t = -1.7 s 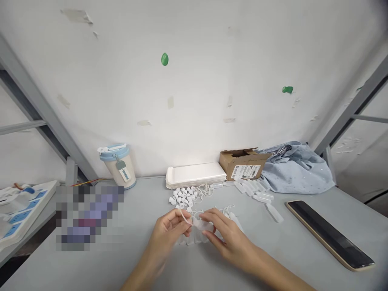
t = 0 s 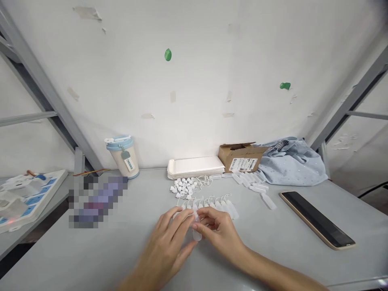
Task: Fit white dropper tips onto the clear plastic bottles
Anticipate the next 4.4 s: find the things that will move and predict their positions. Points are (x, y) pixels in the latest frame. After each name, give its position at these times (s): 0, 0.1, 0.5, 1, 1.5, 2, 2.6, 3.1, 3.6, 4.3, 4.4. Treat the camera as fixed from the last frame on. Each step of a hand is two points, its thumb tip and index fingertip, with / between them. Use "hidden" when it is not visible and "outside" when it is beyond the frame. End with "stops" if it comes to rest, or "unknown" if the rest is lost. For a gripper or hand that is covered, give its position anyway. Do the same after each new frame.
clear plastic bottle: (196, 230) (195, 236) (180, 258) (173, 256) (172, 257) (175, 255) stops
white dropper tip with tether: (196, 216) (194, 221) (180, 241) (174, 239) (174, 241) (176, 239) stops
white dropper tip with tether: hidden hidden hidden hidden hidden hidden hidden hidden (200, 182) (188, 191) (186, 193)
left hand: (189, 237)/(196, 216) (185, 242)/(195, 222) (173, 269)/(180, 243) (164, 264)/(174, 237) (163, 266)/(176, 238) (177, 216)/(180, 208) (186, 194)/(190, 197) (194, 187)/(196, 193) (198, 183)/(199, 192) (189, 190)/(189, 196) (185, 194)/(185, 200)
right hand: (193, 224)/(193, 217) (191, 231)/(192, 225) (186, 264)/(179, 257) (185, 272)/(178, 254) (183, 275)/(178, 256) (200, 220)/(197, 222) (225, 180)/(216, 175) (224, 182)/(213, 178) (223, 182)/(216, 178) stops

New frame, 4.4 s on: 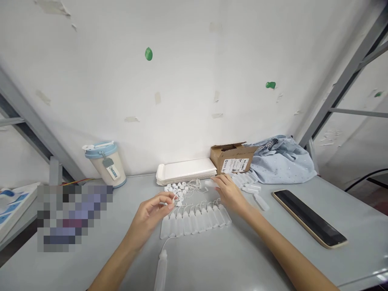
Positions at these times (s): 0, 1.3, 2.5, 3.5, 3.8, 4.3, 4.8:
clear plastic bottle: (212, 184) (191, 213) (189, 222) (169, 278) (168, 277) (170, 274) (169, 273)
white dropper tip with tether: (173, 201) (183, 210) (190, 210) (172, 257) (170, 255) stops
left hand: (171, 203)/(173, 210) (183, 211)/(182, 212) (190, 232)/(193, 210) (167, 289)/(178, 265) outside/(171, 252) outside/(167, 258) (150, 287)/(163, 257)
right hand: (217, 187)/(208, 181) (197, 218)/(187, 207) (191, 218)/(183, 211) (180, 281)/(176, 279) (178, 290)/(174, 270) outside/(180, 269) outside/(175, 266)

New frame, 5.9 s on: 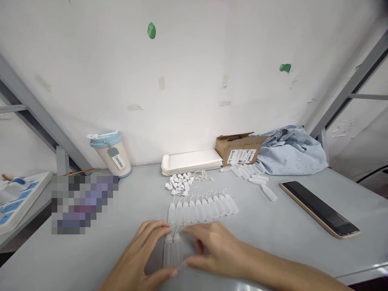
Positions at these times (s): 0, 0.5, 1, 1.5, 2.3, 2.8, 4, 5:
clear plastic bottle: hidden (227, 170) (226, 171) (227, 171) (203, 207) (202, 208) (203, 211) (201, 222)
white dropper tip with tether: hidden hidden (208, 173) (206, 172) (194, 202) (194, 206) (197, 208) (199, 209)
left hand: (170, 263)/(172, 230) (205, 182)/(213, 183) (202, 178)/(213, 178) (199, 176)/(212, 169) (193, 202)/(196, 204) (195, 207)/(195, 210) (196, 210)/(199, 210) (198, 225)/(205, 210)
right hand: (183, 268)/(181, 237) (234, 172)/(226, 168) (237, 176)/(223, 170) (235, 175)/(224, 173) (207, 212)/(194, 201) (208, 212)/(194, 198) (206, 216)/(194, 204) (198, 221)/(193, 223)

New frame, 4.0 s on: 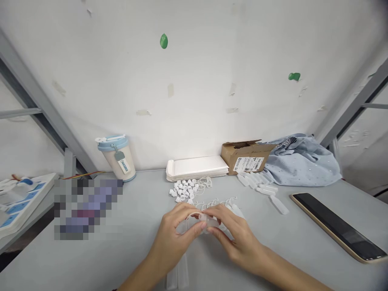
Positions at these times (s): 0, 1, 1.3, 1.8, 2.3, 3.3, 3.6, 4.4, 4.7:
clear plastic bottle: (210, 222) (208, 235) (202, 279) (196, 273) stops
white dropper tip with tether: (203, 219) (206, 220) (200, 256) (194, 251) (193, 250) stops
white dropper tip with tether: hidden hidden hidden hidden hidden hidden (202, 182) (182, 194) (182, 194)
left hand: (203, 221)/(206, 221) (205, 238)/(212, 221) (202, 288)/(207, 261) (193, 282)/(202, 263) (190, 281)/(202, 260) (203, 184)/(203, 186) (202, 179)/(204, 182) (184, 192)/(181, 193) (184, 193)/(180, 193)
right hand: (213, 229)/(201, 214) (205, 234)/(199, 236) (208, 280)/(216, 288) outside (206, 278)/(208, 283) (248, 176)/(241, 175) (256, 176)/(247, 174) (239, 179)/(240, 172) (241, 178)/(239, 174)

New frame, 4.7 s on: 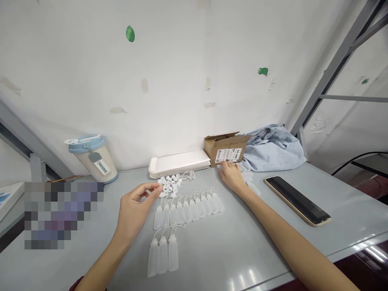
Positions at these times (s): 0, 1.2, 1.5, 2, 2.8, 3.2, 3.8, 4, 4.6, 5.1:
clear plastic bottle: (222, 168) (186, 203) (187, 205) (187, 204) (187, 212) (186, 228) (182, 255) (181, 253) stops
white dropper tip with tether: (161, 188) (180, 199) (181, 201) (182, 201) (186, 198) (186, 213) (181, 238) (180, 236) stops
left hand: (162, 188)/(159, 188) (178, 200)/(183, 197) (179, 202)/(183, 203) (180, 205)/(182, 205) (187, 218)/(189, 198) (184, 236)/(192, 217) (177, 264)/(188, 245) (178, 261)/(187, 240) (177, 235)/(182, 224) (185, 176)/(188, 178)
right hand: (222, 169)/(220, 166) (187, 209)/(180, 197) (186, 210)/(181, 197) (185, 208)/(182, 203) (187, 200)/(177, 200) (187, 218)/(184, 227) (196, 249)/(201, 251) (195, 253)/(198, 254) (203, 238)/(202, 242) (230, 170)/(226, 171)

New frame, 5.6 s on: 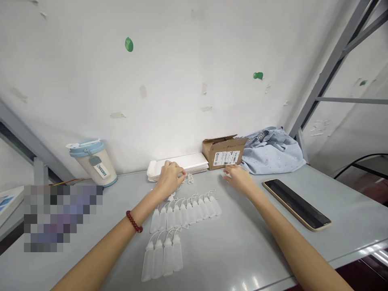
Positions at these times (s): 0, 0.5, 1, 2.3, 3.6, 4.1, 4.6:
clear plastic bottle: (226, 175) (215, 174) (189, 203) (188, 206) (191, 241) (186, 261) (186, 253)
white dropper tip with tether: (184, 175) (172, 181) (180, 198) (183, 202) (190, 223) (186, 242) (187, 235)
left hand: (185, 174)/(187, 176) (171, 179)/(172, 181) (180, 196)/(179, 198) (183, 202)/(187, 206) (192, 250)/(196, 229) (187, 272)/(193, 253) (188, 266)/(189, 248)
right hand: (226, 176)/(224, 174) (216, 177)/(212, 171) (189, 207)/(183, 196) (185, 209)/(183, 203) (194, 239)/(189, 244) (198, 263)/(204, 264) (197, 261)/(202, 260)

